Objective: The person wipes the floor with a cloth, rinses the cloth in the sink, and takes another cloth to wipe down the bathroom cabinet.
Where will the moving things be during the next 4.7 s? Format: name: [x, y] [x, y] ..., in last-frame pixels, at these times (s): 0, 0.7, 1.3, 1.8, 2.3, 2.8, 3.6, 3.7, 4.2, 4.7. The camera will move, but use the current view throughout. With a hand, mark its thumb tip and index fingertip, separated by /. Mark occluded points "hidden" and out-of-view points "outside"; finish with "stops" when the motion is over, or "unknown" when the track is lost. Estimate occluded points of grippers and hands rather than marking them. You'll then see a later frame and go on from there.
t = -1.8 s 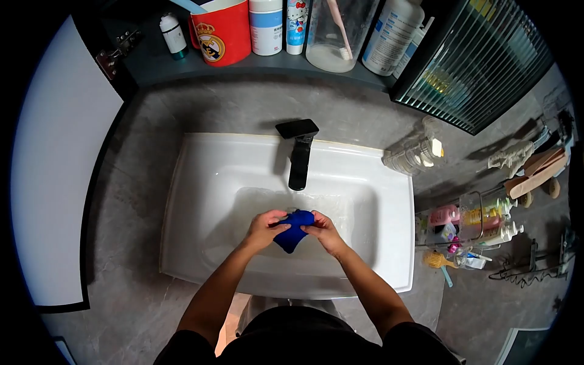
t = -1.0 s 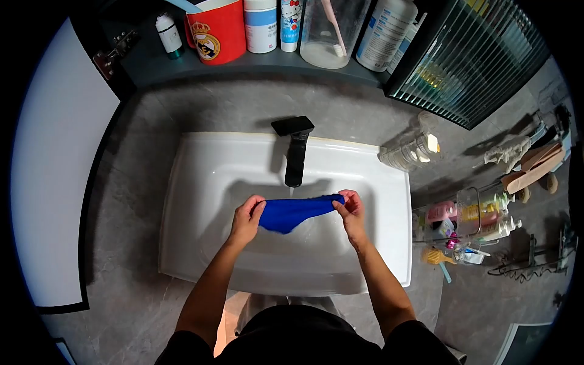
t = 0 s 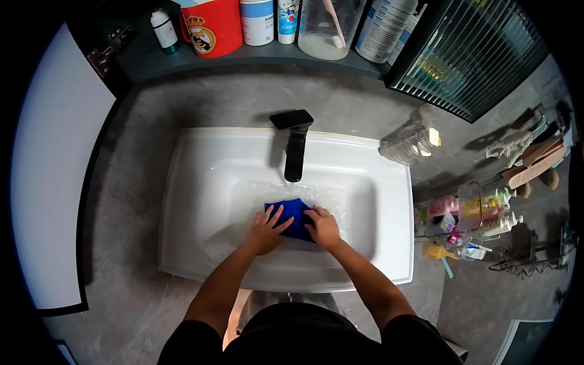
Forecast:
blue cloth: [293, 218] [292, 220] [302, 211] [296, 208] [297, 206] [302, 216] [303, 215] [295, 217] [300, 221] [292, 219]
left hand: [282, 242]/[292, 219] [259, 217]/[257, 209] [259, 220]/[258, 209] [268, 233]/[273, 216] [286, 225]/[285, 209] [287, 215]/[284, 211] [281, 210]/[282, 213] [288, 211]/[292, 214] [288, 205]/[297, 212] [286, 198]/[297, 207]
right hand: [307, 226]/[305, 213] [317, 220]/[324, 208] [334, 200]/[338, 194] [313, 229]/[319, 209] [314, 219]/[310, 214] [318, 213]/[324, 203] [320, 205]/[328, 204] [298, 216]/[302, 211] [318, 202]/[324, 202] [296, 212]/[301, 192]

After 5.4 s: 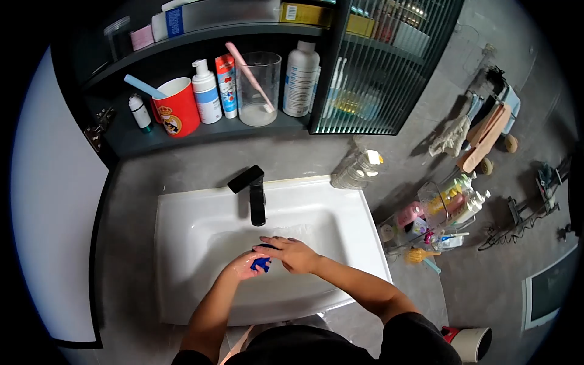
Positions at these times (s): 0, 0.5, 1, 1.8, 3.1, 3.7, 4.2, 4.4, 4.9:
blue cloth: [262, 262] [292, 263] [319, 264] [360, 263] [465, 236] [465, 216] [459, 203] [462, 199] [463, 198]
left hand: [266, 253]/[269, 253] [299, 272]/[297, 265] [308, 262]/[309, 256] [334, 254]/[338, 247] [446, 238]/[443, 231] [433, 203]/[432, 202] [441, 191]/[439, 196] [444, 181]/[436, 187] [440, 178]/[436, 177]
right hand: [283, 256]/[257, 246] [299, 266]/[298, 261] [313, 265]/[311, 263] [336, 258]/[334, 259] [449, 240]/[445, 238] [457, 226]/[453, 228] [453, 225]/[449, 235] [457, 215]/[450, 223] [452, 218]/[450, 220]

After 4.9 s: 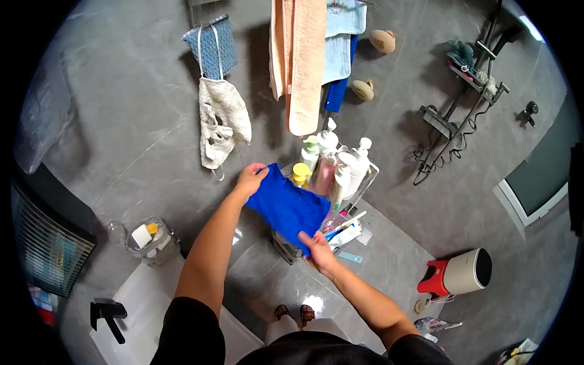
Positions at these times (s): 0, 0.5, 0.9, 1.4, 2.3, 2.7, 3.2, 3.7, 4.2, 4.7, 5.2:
white cloth: [223, 121] [223, 121] [223, 121] [223, 121] [227, 118] [225, 126] [228, 197] [247, 271] [184, 350] [152, 364] [147, 355]
left hand: [268, 171]/[265, 170] [263, 175]/[262, 178] [265, 181]/[265, 170] [262, 193]/[257, 176] [205, 100]/[202, 90] [203, 105]/[208, 101] [207, 170]/[212, 177] [246, 274]/[243, 263] [171, 351]/[168, 343] [140, 364]/[140, 359] [137, 356]/[138, 352]
right hand: [301, 232]/[300, 236] [301, 241]/[300, 237] [302, 236]/[299, 233] [295, 254]/[302, 250] [228, 77]/[225, 83] [209, 83]/[214, 83] [236, 169]/[233, 172] [247, 242]/[240, 239] [182, 349]/[173, 341] [169, 351]/[160, 347] [157, 348]/[155, 345]

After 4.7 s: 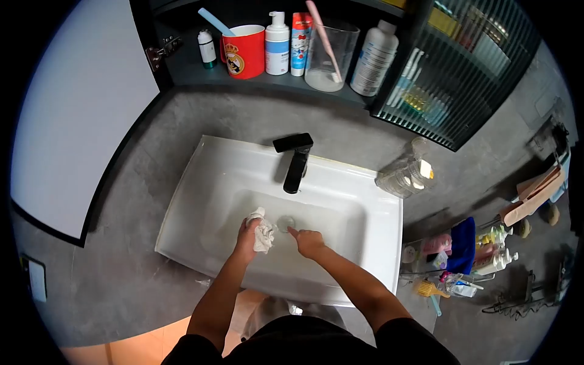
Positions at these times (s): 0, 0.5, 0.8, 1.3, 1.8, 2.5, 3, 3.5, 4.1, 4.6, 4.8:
white cloth: [262, 231] [270, 222] [282, 215] [284, 213] [287, 212] [289, 216] [291, 214] [290, 214] [282, 239] [310, 238] [309, 244]
left hand: [258, 219]/[258, 214] [264, 211]/[262, 208] [280, 196]/[282, 190] [277, 200]/[286, 193] [284, 195]/[295, 198] [288, 193]/[305, 203] [298, 210]/[298, 204] [298, 204]/[298, 203] [303, 234]/[303, 234] [310, 238]/[318, 229] [317, 239]/[324, 234]
right hand: [301, 241]/[291, 228] [297, 228]/[290, 222] [290, 181]/[284, 171] [312, 187]/[311, 180] [283, 204]/[288, 201] [286, 217]/[288, 205] [301, 195]/[293, 192] [307, 189]/[310, 173] [304, 225]/[288, 213] [310, 245]/[309, 245] [315, 254]/[311, 249]

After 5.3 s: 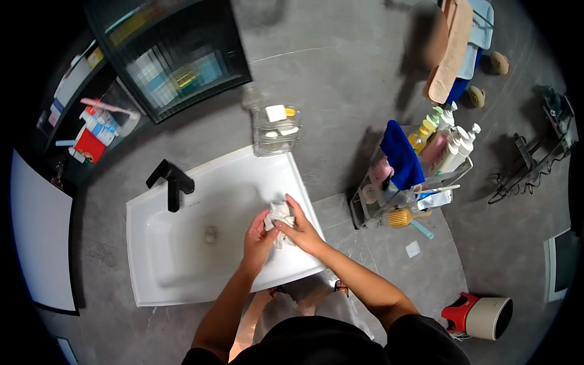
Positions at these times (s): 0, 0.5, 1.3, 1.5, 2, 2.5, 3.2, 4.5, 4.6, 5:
white cloth: [279, 219] [352, 203] [295, 164] [292, 174] [292, 178] [294, 186] [300, 189] [305, 195] [309, 221] [313, 232]
left hand: [276, 229]/[269, 209] [359, 228]/[350, 212] [335, 217]/[325, 206] [332, 220]/[322, 208] [324, 223]/[317, 213] [325, 233]/[319, 222] [328, 244]/[325, 230] [331, 257]/[328, 249] stops
right hand: [279, 223]/[286, 196] [350, 204]/[347, 197] [293, 171]/[297, 156] [293, 183]/[292, 171] [295, 184]/[293, 174] [295, 192]/[293, 183] [298, 198]/[297, 186] [303, 205]/[301, 192] [309, 233]/[308, 224] [316, 245]/[313, 233]

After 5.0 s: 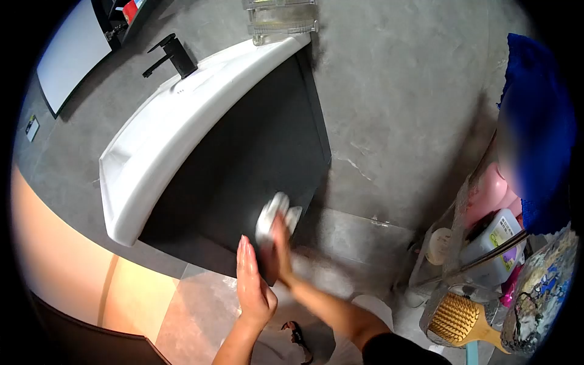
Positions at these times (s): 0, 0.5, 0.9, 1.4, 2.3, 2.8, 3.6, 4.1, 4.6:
white cloth: [276, 217] [290, 228] [295, 224] [322, 161] [250, 239] [227, 257] [242, 264] [244, 277] [196, 252]
left hand: [255, 273]/[249, 244] [281, 271]/[283, 243] [282, 269]/[286, 240] [289, 266]/[293, 232] [230, 308]/[212, 284] [222, 303]/[203, 272] [210, 294]/[198, 274] [217, 295]/[207, 280] [218, 281]/[204, 269]
right hand: [263, 243]/[272, 217] [276, 241]/[292, 221] [288, 235]/[301, 220] [313, 168]/[325, 160] [241, 262]/[239, 240] [226, 276]/[206, 275] [243, 277]/[227, 270] [248, 290]/[228, 284] [206, 274]/[189, 258]

